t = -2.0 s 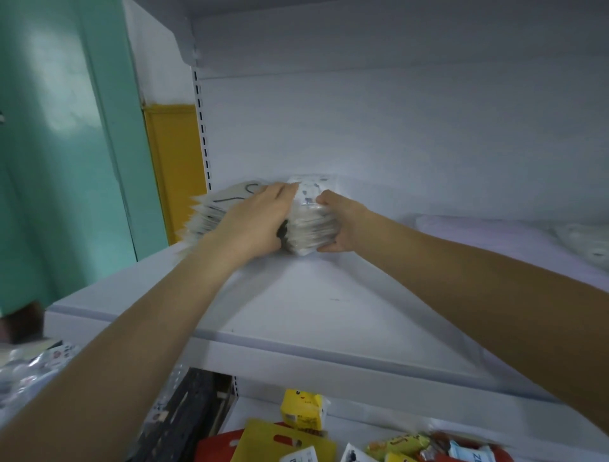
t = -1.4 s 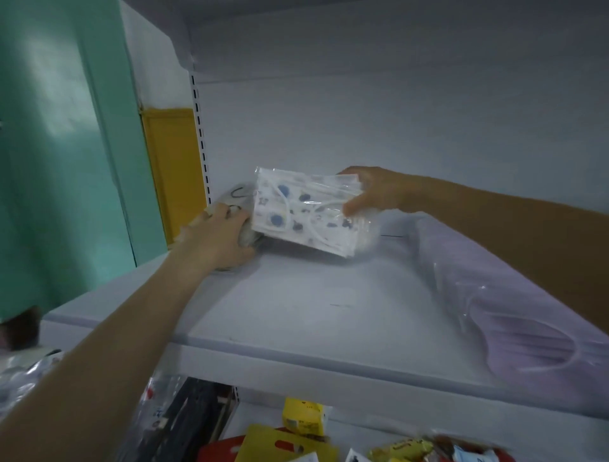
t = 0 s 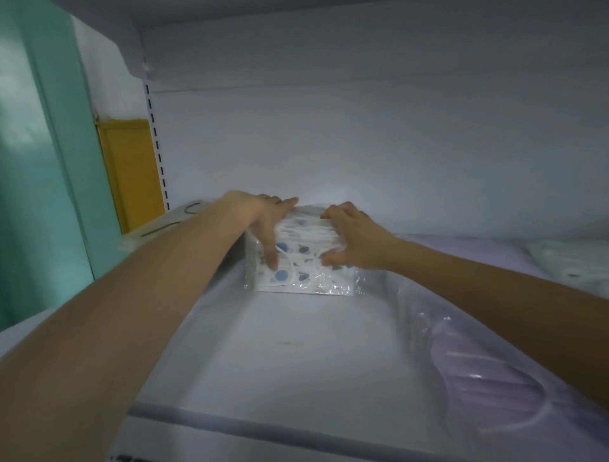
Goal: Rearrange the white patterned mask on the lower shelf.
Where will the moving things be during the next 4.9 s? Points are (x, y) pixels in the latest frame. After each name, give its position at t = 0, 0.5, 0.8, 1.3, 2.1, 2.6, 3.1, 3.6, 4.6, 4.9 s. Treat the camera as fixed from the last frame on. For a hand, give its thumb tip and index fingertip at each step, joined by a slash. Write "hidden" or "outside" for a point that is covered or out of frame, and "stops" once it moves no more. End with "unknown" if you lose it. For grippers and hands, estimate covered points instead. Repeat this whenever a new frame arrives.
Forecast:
stack of white patterned masks: (304, 251) (334, 249) (332, 246) (335, 250) (336, 248) (335, 250) (337, 246) (338, 245) (330, 256) (335, 251)
left hand: (275, 271)/(295, 193) (307, 270)/(307, 186) (306, 271)/(273, 188) (310, 275)/(263, 208) (314, 268)/(294, 193) (311, 275)/(263, 209) (306, 275)/(276, 220) (306, 274)/(283, 225) (312, 274)/(291, 232) (313, 261)/(296, 224)
right hand: (320, 260)/(319, 216) (349, 266)/(342, 192) (308, 195)/(328, 187) (313, 211)/(330, 215) (314, 200)/(311, 188) (319, 206)/(315, 193) (332, 196)/(336, 216) (376, 200)/(377, 209) (296, 235)/(317, 210) (311, 220)/(327, 220)

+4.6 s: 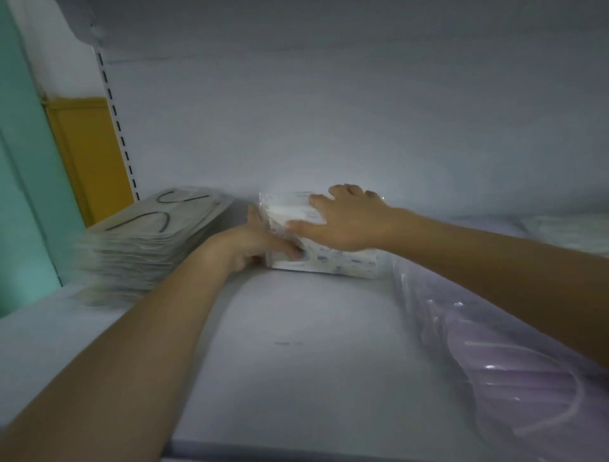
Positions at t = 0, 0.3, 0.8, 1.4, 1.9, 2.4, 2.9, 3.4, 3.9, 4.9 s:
stack of white patterned masks: (324, 243) (329, 237) (322, 248) (325, 241) (325, 239) (325, 240) (322, 224) (326, 249) (323, 254) (323, 269)
left hand: (306, 263)/(280, 219) (307, 248)/(284, 210) (309, 239)/(273, 207) (313, 233)/(287, 206) (316, 231)/(301, 210) (305, 230)/(301, 212) (292, 207)/(301, 205) (301, 241)/(285, 211) (266, 195)/(294, 213) (272, 196)/(289, 215)
right hand: (287, 221)/(307, 193) (302, 204)/(319, 204) (303, 222)/(315, 197) (323, 227)/(311, 193) (323, 226)/(312, 192) (323, 226)/(311, 194) (310, 201)/(300, 176) (309, 220)/(306, 202) (294, 215)/(303, 183) (296, 222)/(318, 187)

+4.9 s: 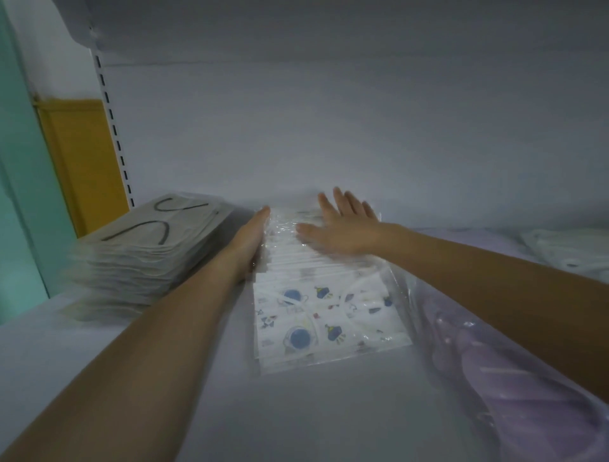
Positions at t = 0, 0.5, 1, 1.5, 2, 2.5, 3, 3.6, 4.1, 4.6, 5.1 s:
stack of white patterned masks: (324, 281) (317, 285) (310, 290) (315, 291) (317, 296) (318, 304) (320, 307) (315, 306) (319, 301) (322, 290) (333, 291)
left hand: (272, 206)/(289, 224) (287, 223)/(292, 227) (280, 214)/(286, 223) (269, 206)/(284, 224) (274, 205)/(289, 224) (273, 202)/(286, 225) (270, 205)/(286, 227) (293, 162)/(271, 174) (293, 328)/(275, 312) (325, 332)/(301, 288) (412, 381)/(379, 305)
right hand: (297, 233)/(319, 197) (297, 238)/(321, 203) (292, 231)/(316, 200) (299, 227)/(325, 202) (294, 233)/(322, 210) (296, 237)/(318, 213) (282, 240)/(302, 223) (313, 232)/(319, 220) (314, 284)/(317, 255) (321, 364)/(318, 299) (490, 425)/(433, 324)

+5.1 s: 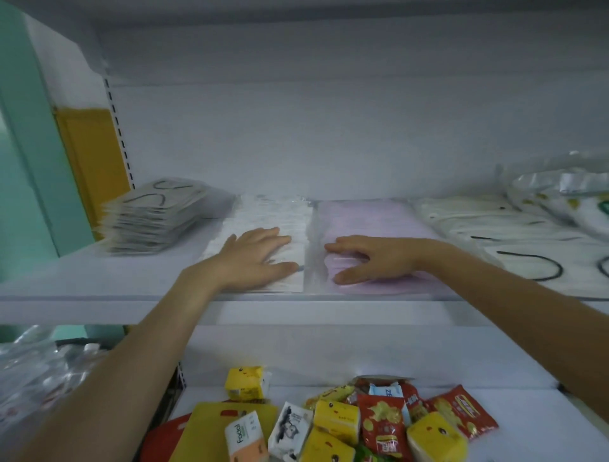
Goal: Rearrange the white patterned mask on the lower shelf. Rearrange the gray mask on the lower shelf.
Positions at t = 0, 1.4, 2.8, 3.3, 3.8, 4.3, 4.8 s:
stack of white patterned masks: (268, 231) (271, 252) stops
stack of gray masks: (154, 216) (154, 216) (154, 216) (144, 221) (140, 220) (143, 222) (134, 160)
left hand: (296, 263)/(291, 235) (236, 201)/(240, 212) (195, 153)/(202, 140) (148, 209)/(157, 210) (145, 206)/(155, 204) (146, 209)/(147, 215) (143, 178)/(124, 134)
right hand: (333, 281)/(323, 244) (315, 209)/(308, 205) (213, 188)/(218, 173) (155, 212)/(155, 216) (149, 213)/(145, 220) (158, 212)/(154, 216) (161, 177)/(155, 148)

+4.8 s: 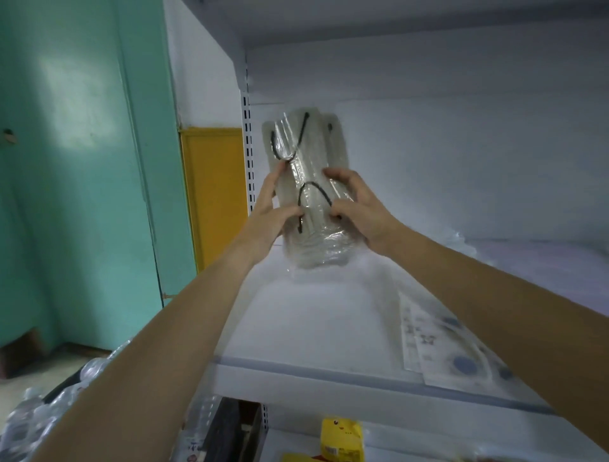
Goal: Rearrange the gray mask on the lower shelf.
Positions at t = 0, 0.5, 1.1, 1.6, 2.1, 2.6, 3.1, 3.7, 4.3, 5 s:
stack of gray masks: (309, 189) (330, 218) (310, 236) (305, 239) (309, 238) (306, 224) (310, 237) (304, 241) (308, 248) (306, 248)
left hand: (305, 208)/(294, 157) (325, 237)/(307, 178) (301, 243)/(294, 258) (283, 245)/(249, 200) (290, 246)/(279, 216) (285, 227)/(273, 206) (286, 248)/(269, 212) (285, 234)/(258, 209) (290, 241)/(264, 213) (288, 240)/(276, 221)
right hand: (326, 208)/(324, 174) (339, 234)/(345, 221) (321, 229)/(310, 225) (328, 247)/(330, 207) (334, 251)/(332, 225) (337, 237)/(333, 202) (328, 232)/(322, 194) (307, 218)/(314, 196) (308, 234)/(317, 211) (306, 233)/(315, 212)

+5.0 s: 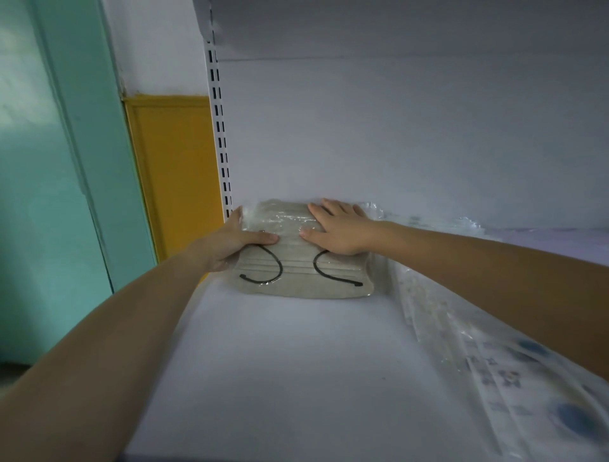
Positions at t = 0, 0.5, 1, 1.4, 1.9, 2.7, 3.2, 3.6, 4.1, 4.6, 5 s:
stack of gray masks: (303, 250) (300, 263) (299, 264) (290, 270) (294, 274) (310, 292) (310, 303) (308, 310) (307, 318) stops
left hand: (278, 240)/(260, 214) (276, 218)/(246, 205) (276, 238)/(254, 209) (278, 242)/(265, 223) (275, 239)/(244, 209) (312, 262)/(288, 243) (301, 272)/(283, 250) (303, 294)/(281, 263) (300, 287)/(281, 256) (250, 230)/(240, 234) (266, 226)/(254, 218)
right hand: (300, 230)/(309, 203) (280, 238)/(305, 209) (287, 239)/(314, 211) (282, 241)/(310, 215) (293, 244)/(313, 217) (303, 240)/(309, 229) (297, 258)/(302, 245) (301, 266)/(306, 249) (304, 283)/(312, 270) (327, 239)/(330, 218) (321, 242)/(327, 228)

